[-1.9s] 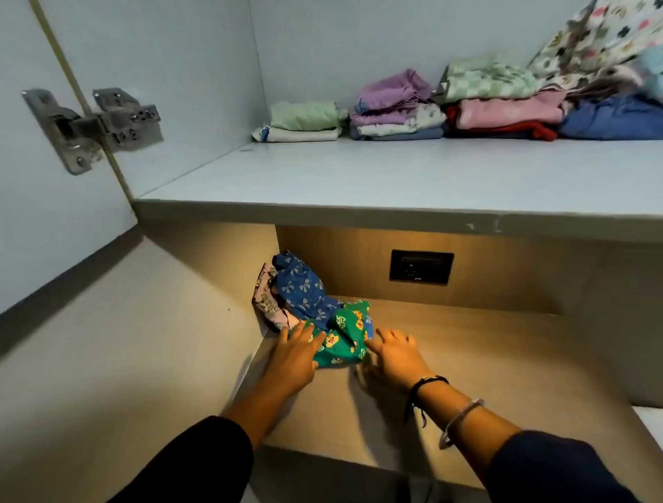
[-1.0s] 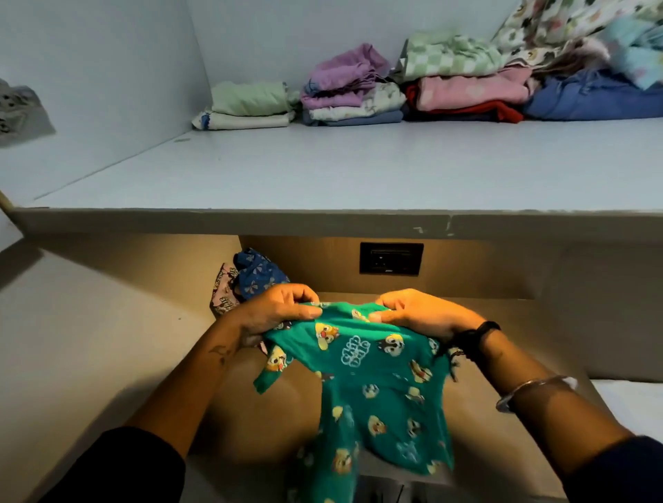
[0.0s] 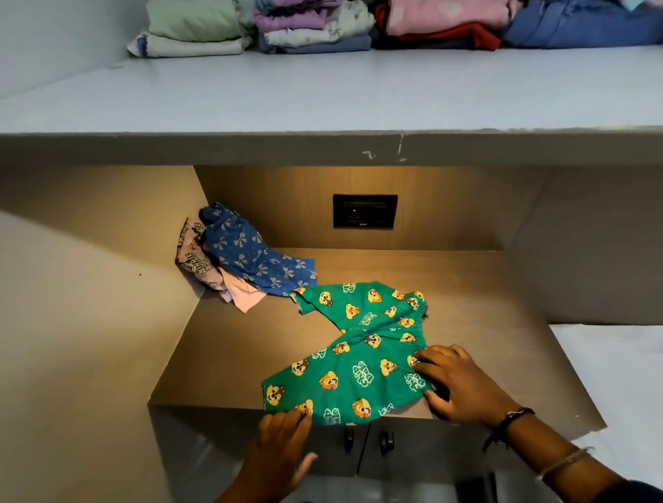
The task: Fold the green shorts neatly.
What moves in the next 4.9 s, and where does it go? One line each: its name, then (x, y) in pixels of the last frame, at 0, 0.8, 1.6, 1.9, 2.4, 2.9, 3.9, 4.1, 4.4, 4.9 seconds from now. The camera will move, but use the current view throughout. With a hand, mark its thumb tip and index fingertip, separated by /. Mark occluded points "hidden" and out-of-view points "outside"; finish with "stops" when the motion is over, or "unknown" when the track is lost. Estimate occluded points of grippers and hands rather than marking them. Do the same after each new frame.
green cartoon-print shorts: (357, 353) (372, 363) (398, 278) (397, 220) (415, 369) (402, 353) (417, 357) stops
left hand: (316, 480)/(309, 425) (316, 455)/(315, 434) (283, 214)/(285, 207) (278, 195)/(282, 179) (308, 356)/(309, 355) (315, 317)/(316, 317) (498, 446)/(483, 388) (491, 416)/(471, 376) (508, 441)/(466, 401) (490, 429)/(482, 404)
right hand: (426, 394)/(413, 366) (454, 406)/(444, 394) (483, 213)/(478, 208) (502, 198)/(492, 194) (511, 350)/(507, 347) (483, 324)/(480, 325) (503, 395)/(504, 392) (494, 371)/(494, 373) (505, 383)/(499, 384) (523, 399)/(512, 393)

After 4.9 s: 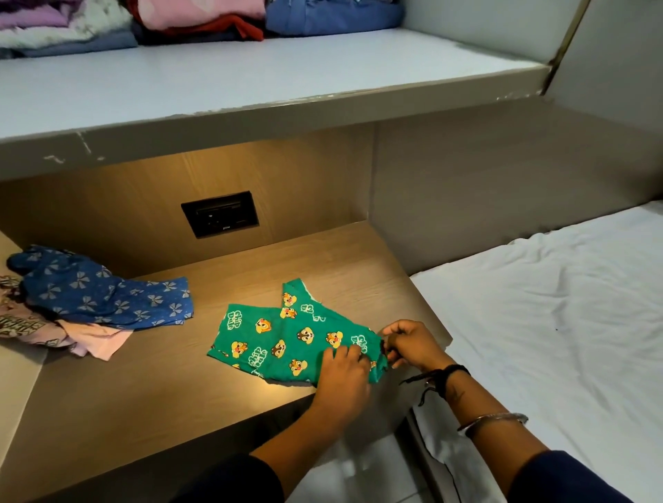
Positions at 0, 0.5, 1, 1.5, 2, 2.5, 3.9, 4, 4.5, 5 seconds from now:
green cartoon-print shorts: (296, 338) (323, 307) (258, 321) (249, 324) (245, 346) (272, 336) (305, 324) (317, 322) (338, 333) (342, 326)
left hand: (370, 377)/(362, 358) (298, 244)/(313, 239) (220, 244)/(247, 233) (154, 312)/(178, 304) (176, 362)/(175, 365) (217, 315)/(211, 323) (291, 290)/(283, 305) (308, 286)/(298, 299) (332, 312)/(334, 311) (316, 313)/(318, 305)
right hand: (391, 341)/(383, 339) (353, 264)/(329, 265) (276, 357)/(256, 338) (308, 310)/(306, 305) (244, 377)/(250, 330) (206, 349)/(217, 335) (305, 333)/(299, 338) (320, 337)/(315, 353) (348, 351)/(346, 364) (346, 350)/(345, 334)

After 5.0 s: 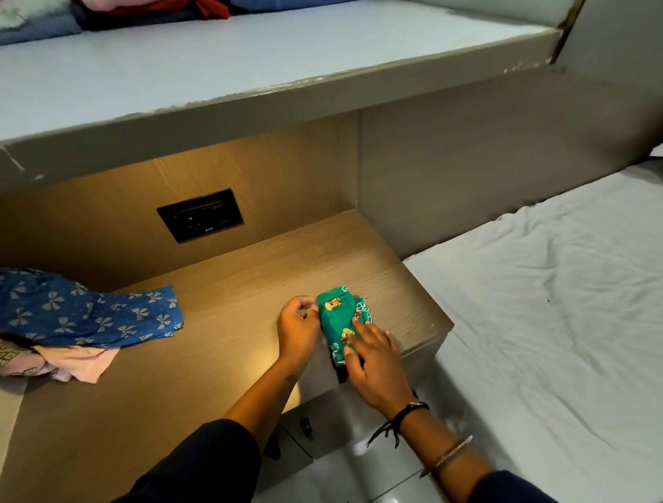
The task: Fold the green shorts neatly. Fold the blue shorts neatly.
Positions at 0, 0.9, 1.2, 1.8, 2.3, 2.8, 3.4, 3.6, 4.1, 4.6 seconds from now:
green cartoon-print shorts: (342, 324) (373, 305) (357, 299) (366, 306) stops
blue bow-print shorts: (81, 312) (81, 312) (81, 312) (78, 308) (100, 309) (184, 356) (206, 352) (192, 324) (204, 270) (224, 282)
left hand: (313, 312)/(315, 304) (365, 318)/(370, 294) (291, 324)/(291, 305) (31, 310)/(19, 305) (69, 304)/(74, 308) (183, 391)/(187, 372) (192, 350)/(193, 342) (128, 308)/(120, 297) (106, 254)/(112, 238) (106, 221)/(104, 225)
right hand: (349, 348)/(346, 331) (384, 329)/(381, 305) (375, 327)/(374, 303) (65, 356)/(76, 331) (95, 284)/(107, 291) (215, 344)/(209, 346) (231, 320)/(217, 323) (244, 269)/(225, 251) (272, 214)/(255, 209) (273, 182)/(269, 174)

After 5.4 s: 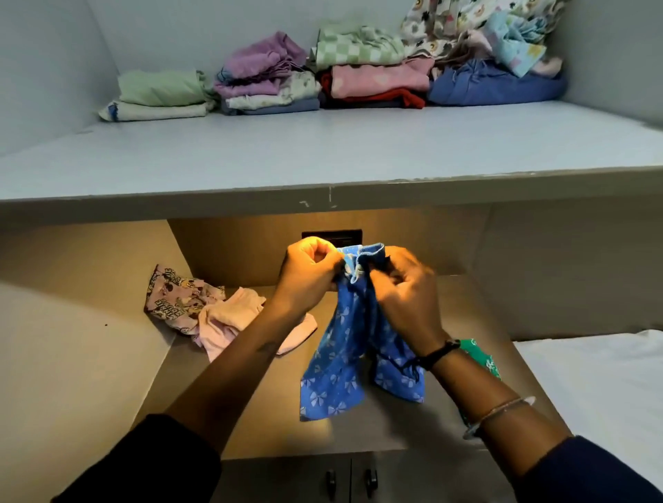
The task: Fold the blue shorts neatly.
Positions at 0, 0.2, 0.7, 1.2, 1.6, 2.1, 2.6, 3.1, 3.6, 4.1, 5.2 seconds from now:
blue bow-print shorts: (357, 332) (357, 334) (355, 343) (339, 333) (359, 315) (346, 363) (346, 345) (336, 348) (311, 321) (277, 358) (345, 386)
left hand: (337, 257)/(338, 260) (329, 260)/(337, 261) (333, 322)/(318, 301) (275, 257)/(274, 258) (303, 248)/(291, 254) (337, 289)/(334, 294) (342, 288)/(333, 264) (340, 277)/(332, 268) (276, 240)/(283, 241) (215, 265)/(227, 264) (260, 347)/(255, 349)
right hand: (374, 268)/(370, 261) (375, 272)/(383, 285) (391, 277)/(386, 274) (390, 291)/(411, 290) (402, 228)/(416, 240) (349, 291)/(355, 297) (354, 287)/(346, 247) (339, 284)/(342, 248) (352, 341)/(348, 338) (344, 392)/(336, 390) (242, 426)/(270, 364)

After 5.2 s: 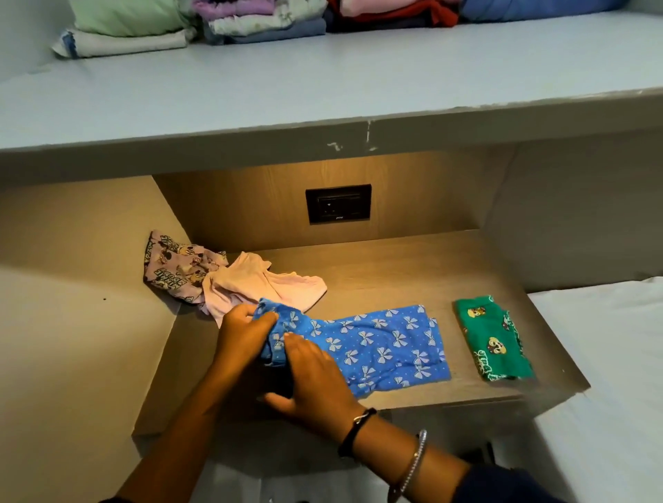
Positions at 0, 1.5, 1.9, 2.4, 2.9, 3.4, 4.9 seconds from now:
blue bow-print shorts: (363, 349) (379, 353) (390, 354) (393, 347) (394, 342) (422, 351) (493, 330)
left hand: (272, 314)/(267, 316) (360, 304)/(350, 321) (373, 314)/(363, 322) (353, 328)/(346, 335) (365, 311)/(358, 317) (428, 304)/(428, 313) (486, 328)/(473, 318)
right hand: (261, 394)/(284, 331) (359, 332)/(359, 321) (425, 346)/(433, 337) (326, 398)/(356, 353) (380, 358)/(375, 355) (437, 375)/(439, 383) (510, 322)/(514, 308)

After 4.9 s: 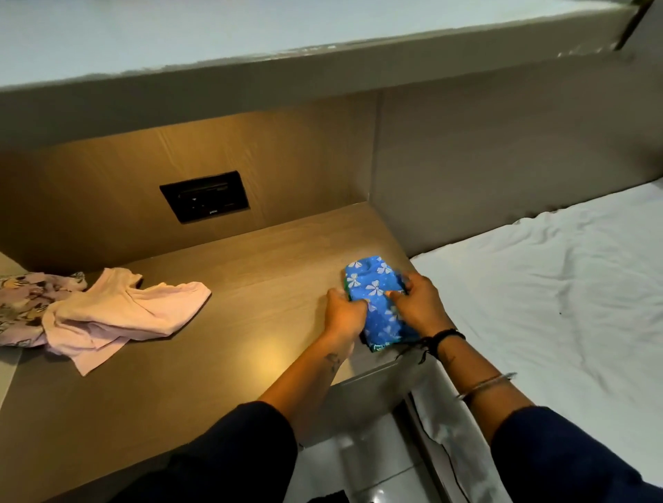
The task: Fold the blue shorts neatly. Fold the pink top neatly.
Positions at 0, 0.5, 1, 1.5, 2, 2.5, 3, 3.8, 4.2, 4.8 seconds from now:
plain light pink top: (119, 314) (119, 314) (119, 314) (129, 314) (117, 306) (194, 316) (198, 297) (180, 258) (224, 364) (232, 344)
left hand: (367, 301)/(357, 293) (370, 313)/(366, 287) (222, 310)/(217, 292) (103, 306)/(124, 262) (111, 285)/(103, 283) (130, 311)/(116, 299) (109, 288)/(91, 283) (90, 291)/(84, 282) (143, 396)/(139, 395) (156, 335)/(143, 320)
right hand: (388, 291)/(392, 275) (378, 308)/(379, 282) (314, 288)/(320, 274) (156, 285)/(152, 287) (154, 241)/(151, 239) (209, 239)/(222, 234) (235, 225)/(239, 222) (260, 233)/(258, 237) (290, 339)/(294, 348) (266, 284)/(265, 270)

